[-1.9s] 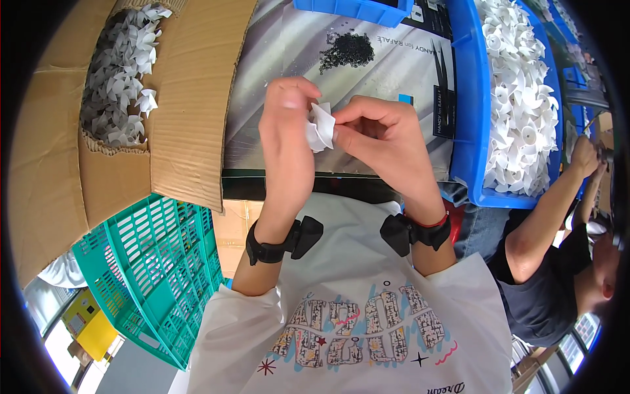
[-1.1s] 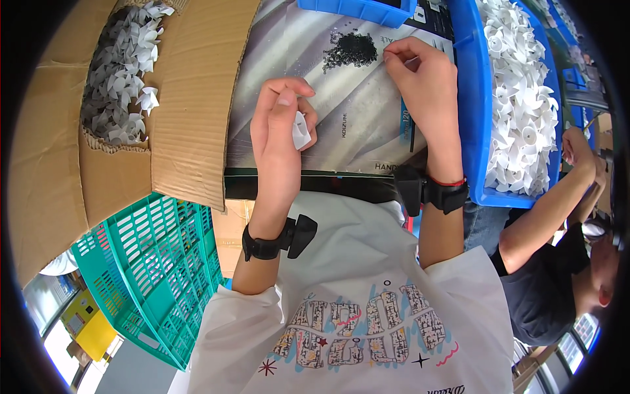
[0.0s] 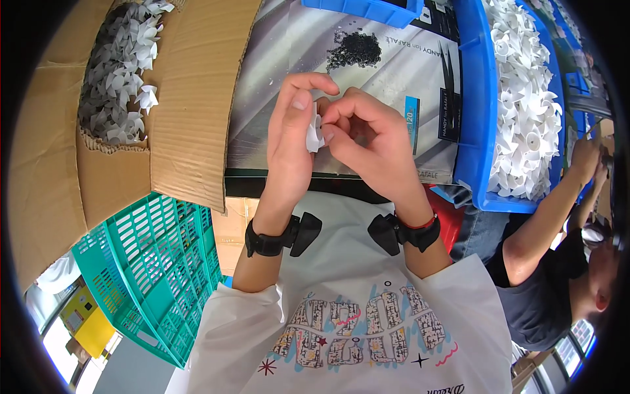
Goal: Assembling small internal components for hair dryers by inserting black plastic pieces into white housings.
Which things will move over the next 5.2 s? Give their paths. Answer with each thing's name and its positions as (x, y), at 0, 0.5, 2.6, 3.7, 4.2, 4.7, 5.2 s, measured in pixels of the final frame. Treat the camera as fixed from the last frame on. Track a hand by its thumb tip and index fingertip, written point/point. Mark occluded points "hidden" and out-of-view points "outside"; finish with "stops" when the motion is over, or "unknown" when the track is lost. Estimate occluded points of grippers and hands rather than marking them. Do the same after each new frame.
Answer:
handful of white plastic housings: hidden hidden (171, 65) (319, 117) (333, 117) (315, 113) (325, 115)
left hand: (301, 89)/(328, 85) (303, 87)/(332, 88) (142, 57)/(166, 37) (289, 85)/(323, 89) (312, 87)/(334, 93) (283, 80)/(322, 91) (295, 83)/(331, 93)
right hand: (328, 132)/(328, 128) (332, 136)/(332, 130) (407, 85)/(400, 77) (337, 123)/(332, 116) (352, 126)/(346, 119) (425, 62)/(415, 51) (386, 73)/(388, 66)

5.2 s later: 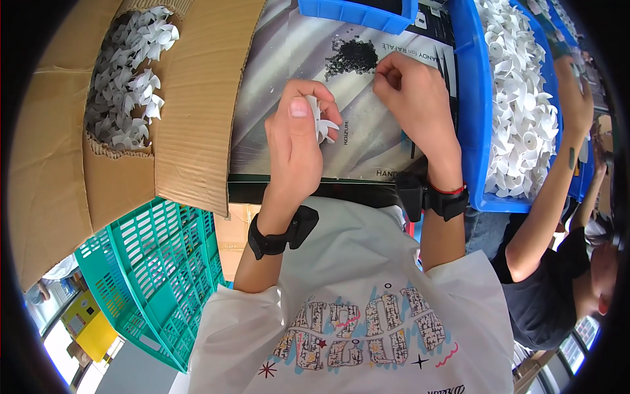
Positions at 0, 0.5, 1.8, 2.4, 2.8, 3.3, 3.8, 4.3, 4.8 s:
handful of white plastic housings: (322, 122) (322, 123) (308, 103) (330, 105) (330, 103) (327, 103) hidden hidden hidden
left hand: (293, 91)/(327, 100) (301, 98)/(329, 104) (318, 98)/(319, 78) (311, 98)/(327, 74) (318, 107)/(330, 74) (317, 103)/(328, 70) (326, 106)/(338, 93) (249, 80)/(245, 54) (175, 112)/(171, 71)
right hand: (381, 78)/(383, 72) (334, 134)/(332, 124) (380, 73)/(382, 65) (351, 110)/(351, 103) (342, 108)/(344, 103) (345, 104)/(343, 101) (356, 108)/(350, 98) (509, 270)/(499, 259) (577, 311)/(546, 343)

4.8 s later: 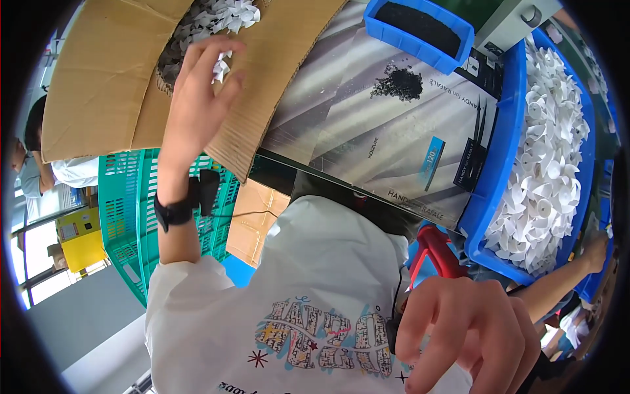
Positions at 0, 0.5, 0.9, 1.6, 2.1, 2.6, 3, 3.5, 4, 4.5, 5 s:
handful of white plastic housings: hidden (223, 54) (241, 56) (259, 83) (356, 129) (353, 133) (355, 134) (352, 132) (349, 131) (320, 132) (312, 135)
white plastic housing: hidden hidden hidden hidden (371, 135) (373, 139) (372, 142) (369, 142) (362, 143) (394, 93) hidden
left hand: (236, 83)/(242, 49) (221, 73)/(230, 37) (236, 77)/(248, 39) (272, 92)/(264, 62) (364, 151)/(374, 122) (369, 155)/(370, 117) (365, 158)/(369, 117) (364, 159)/(368, 117) (362, 157)/(364, 116) (347, 144)/(333, 110) (294, 118)/(317, 107)
right hand: (524, 384)/outside outside outside outside (422, 123)/(425, 112) (419, 110)/(423, 105) (388, 147)/(387, 142) (385, 143)/(383, 137) (382, 138)/(383, 136) (406, 109)/(400, 102) (381, 96)/(381, 90)

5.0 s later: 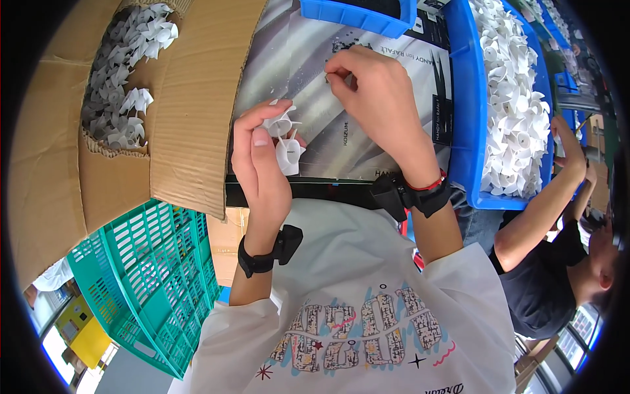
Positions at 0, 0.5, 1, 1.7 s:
handful of white plastic housings: (283, 140) (286, 132) (306, 124) (330, 116)
left hand: (258, 127)/(277, 107) (255, 119)/(278, 101) (277, 105)/(297, 91) (310, 107)/(322, 94)
right hand: (339, 76)/(338, 70) (342, 84)/(345, 80) (337, 129)/(335, 122) (341, 143)/(339, 136)

